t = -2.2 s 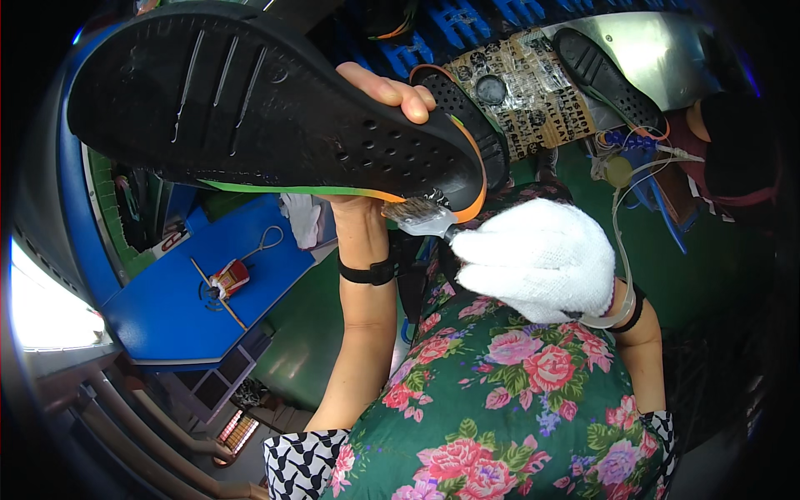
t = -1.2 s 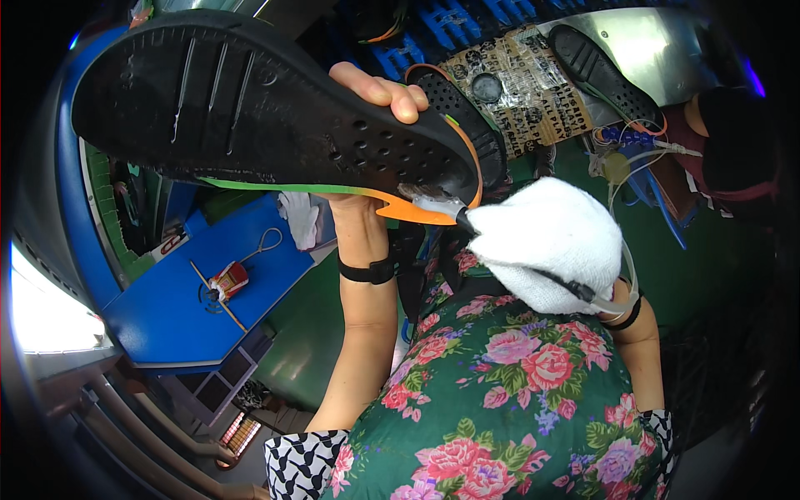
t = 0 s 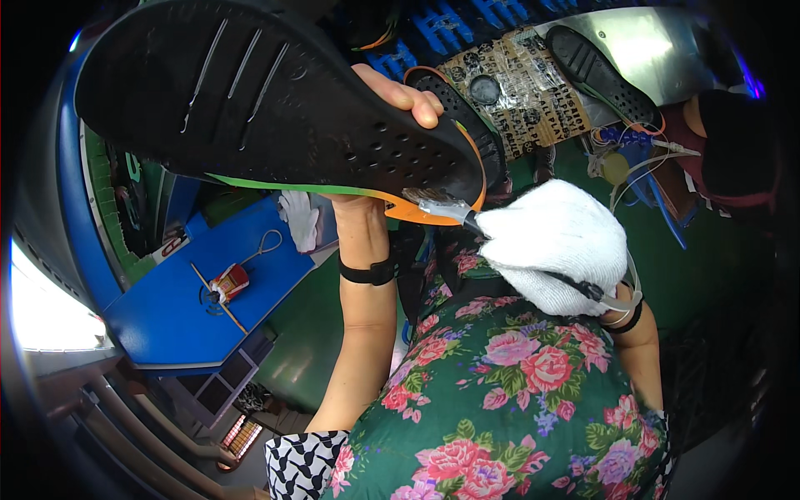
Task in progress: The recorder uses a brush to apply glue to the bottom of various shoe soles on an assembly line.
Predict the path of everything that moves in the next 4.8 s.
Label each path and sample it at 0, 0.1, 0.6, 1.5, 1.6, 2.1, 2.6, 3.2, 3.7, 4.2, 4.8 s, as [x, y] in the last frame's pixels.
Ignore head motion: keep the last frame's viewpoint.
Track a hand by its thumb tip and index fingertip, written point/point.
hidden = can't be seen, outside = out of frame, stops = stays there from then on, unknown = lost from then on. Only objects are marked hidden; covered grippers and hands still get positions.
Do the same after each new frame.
glue brush with feed tube: [470, 217] [467, 222] [475, 214] [458, 221] [454, 262] [456, 216] [480, 150] [481, 155] [446, 81] [438, 84] [434, 122]
black sole with orange-green trim: [294, 119] [294, 118] [315, 113] [388, 91] [400, 96] [447, 91] [436, 115] [431, 142] [451, 116] [439, 118] [391, 106]
left hand: [308, 146]/[395, 95] [302, 141]/[398, 94] [300, 153]/[407, 98] [279, 102]/[436, 70] [282, 99]/[441, 61] [356, 65]/[470, 85] [376, 90]/[454, 86] [387, 155]/[431, 113] [392, 136]/[471, 108] [396, 138]/[470, 110] [336, 127]/[429, 60]
right hand: [498, 260]/[489, 260] [493, 262]/[482, 256] [500, 252]/[487, 243] [492, 262]/[472, 252] [495, 284]/[478, 278] [490, 253]/[462, 251] [513, 165]/[509, 145] [514, 188]/[509, 180] [492, 162]/[463, 140] [476, 172]/[439, 138] [474, 179]/[455, 163]

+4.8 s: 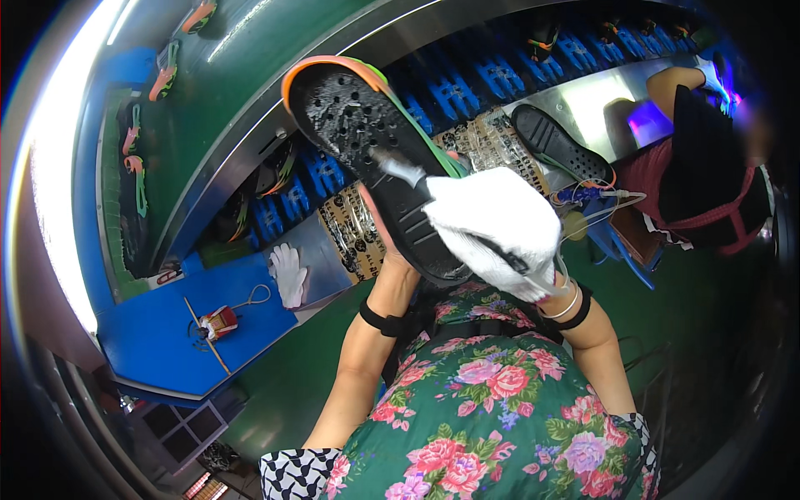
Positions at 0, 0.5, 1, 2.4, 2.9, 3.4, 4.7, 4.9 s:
glue brush with feed tube: [425, 184] [408, 249] [427, 239] [423, 250] [447, 199] [413, 280] [480, 213] [467, 218]
black sole with orange-green trim: [390, 175] [374, 164] [367, 159] [443, 151] [425, 177] [404, 169] [204, 222] hidden
left hand: [344, 187]/[422, 139] [344, 173]/[415, 130] [321, 169]/[410, 121] [377, 149]/[423, 148] [372, 172]/[427, 165] [359, 170]/[427, 157] [159, 264]/[187, 180] [136, 217]/[154, 171]
right hand: [451, 227]/[438, 211] [435, 278]/[413, 268] [448, 273]/[432, 268] [451, 275]/[437, 266] [468, 213]/[461, 200] [441, 306]/[427, 299] [502, 210]/[496, 200] [489, 213]/[482, 204]

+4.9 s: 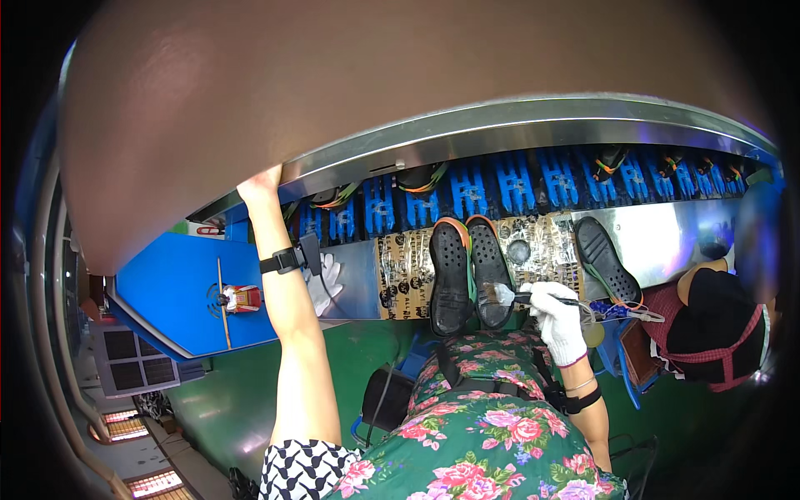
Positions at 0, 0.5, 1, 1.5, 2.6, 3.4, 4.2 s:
glue brush with feed tube: [519, 297] [539, 289] [545, 289] [549, 279] [530, 243] [524, 258] [493, 292]
black sole with orange-green trim: hidden hidden [416, 83] [424, 189] [489, 274] [482, 259] [478, 250]
left hand: [218, 156]/[254, 125] [479, 78]/[448, 60] [387, 109]/[386, 108] [428, 212]/[445, 212] [434, 263]/[503, 253] [446, 258]/[507, 257] [443, 258]/[505, 265]
right hand: [538, 300]/[534, 290] [557, 293]/[553, 282] [564, 299]/[560, 286] [569, 292]/[565, 271] [533, 292]/[534, 268] [526, 311]/[526, 288] [498, 331]/[493, 312]

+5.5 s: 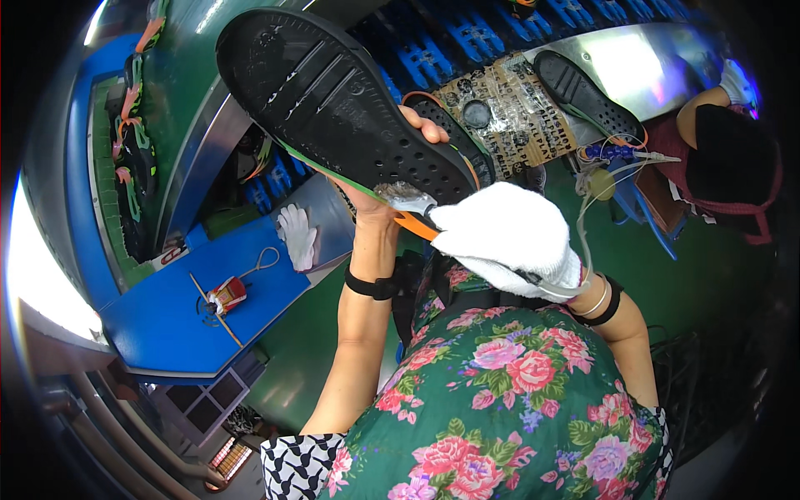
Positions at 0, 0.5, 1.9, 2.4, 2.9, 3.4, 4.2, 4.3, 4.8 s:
glue brush with feed tube: [432, 210] [446, 201] [432, 212] [436, 225] [447, 224] [454, 249] [464, 221] [456, 222] [457, 253]
black sole with orange-green trim: [350, 125] [337, 117] [326, 100] [337, 103] [332, 113] [319, 126] [393, 111] [403, 107] [451, 100]
left hand: [322, 149]/[412, 121] [306, 147]/[399, 109] [269, 153]/[385, 78] [276, 164]/[399, 87] [290, 151]/[399, 99] [317, 143]/[393, 106] [333, 120]/[435, 111] [327, 113]/[441, 91] [343, 72]/[451, 60]
right hand: [461, 246]/[447, 238] [471, 228]/[466, 217] [458, 257]/[439, 245] [471, 268]/[448, 258] [481, 267]/[455, 260] [485, 267]/[475, 255] [487, 245]/[483, 236] [477, 256]/[463, 246] [493, 270]/[479, 260]

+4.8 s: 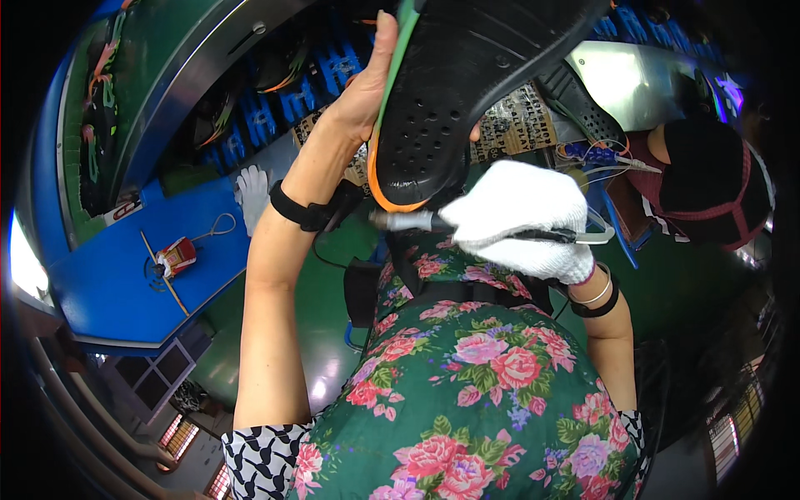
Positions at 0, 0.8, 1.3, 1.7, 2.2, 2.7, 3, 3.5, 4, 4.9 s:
glue brush with feed tube: [438, 221] [459, 188] [488, 114] [482, 107] [453, 81] [416, 70] [411, 86] [407, 96] [396, 155] [402, 225]
black sole with orange-green trim: [448, 69] [441, 81] [427, 100] [419, 116] [413, 128] [417, 123] [410, 112] [375, 77] [346, 74] [347, 67]
left hand: [342, 20]/[455, 31] [393, 20]/[486, 79] [387, 103]/[428, 100] [325, 111]/[413, 87] [343, 125]/[424, 99] [374, 126]/[449, 114] [348, 119]/[432, 91] [313, 96]/[422, 51] [291, 90]/[396, 32] [267, 89]/[394, 31]
right hand: [473, 245]/[462, 231] [491, 199]/[486, 186] [507, 143]/[503, 123] [501, 136]/[503, 118] [472, 118]/[470, 89] [448, 159]/[411, 107] [454, 149]/[442, 105] [438, 162]/[400, 136] [437, 196]/[418, 172] [435, 246]/[426, 234]

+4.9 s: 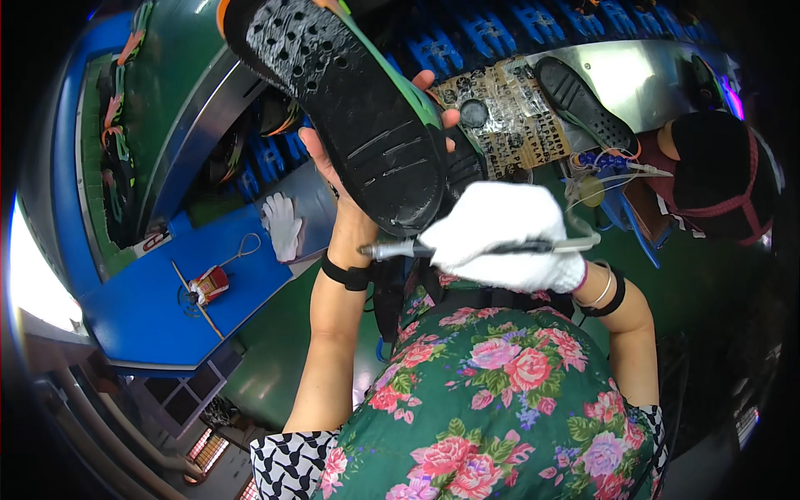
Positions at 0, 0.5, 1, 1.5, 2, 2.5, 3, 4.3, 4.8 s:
glue brush with feed tube: [420, 249] [420, 207] [420, 223] [408, 248] [419, 225] [424, 184] [464, 148] [491, 147] [466, 117]
black sole with orange-green trim: [356, 106] [386, 110] [426, 98] [403, 107] [383, 113] [319, 158] hidden hidden hidden
black sole with orange-green trim: hidden hidden hidden hidden hidden hidden hidden [387, 121] [425, 131]
left hand: [285, 132]/[394, 66] [308, 121]/[432, 93] [359, 99]/[420, 102] [337, 106]/[404, 100] [307, 114]/[409, 94] [255, 224]/[354, 132] [158, 174]/[178, 114] [387, 160]/[398, 128] [392, 206]/[425, 120]
right hand: [450, 264]/[441, 256] [451, 248]/[434, 232] [454, 264]/[425, 260] [445, 274]/[428, 267] [445, 237]/[440, 224] [461, 201]/[459, 193] [488, 159]/[482, 137] [526, 172]/[524, 145] [498, 136]/[489, 98]

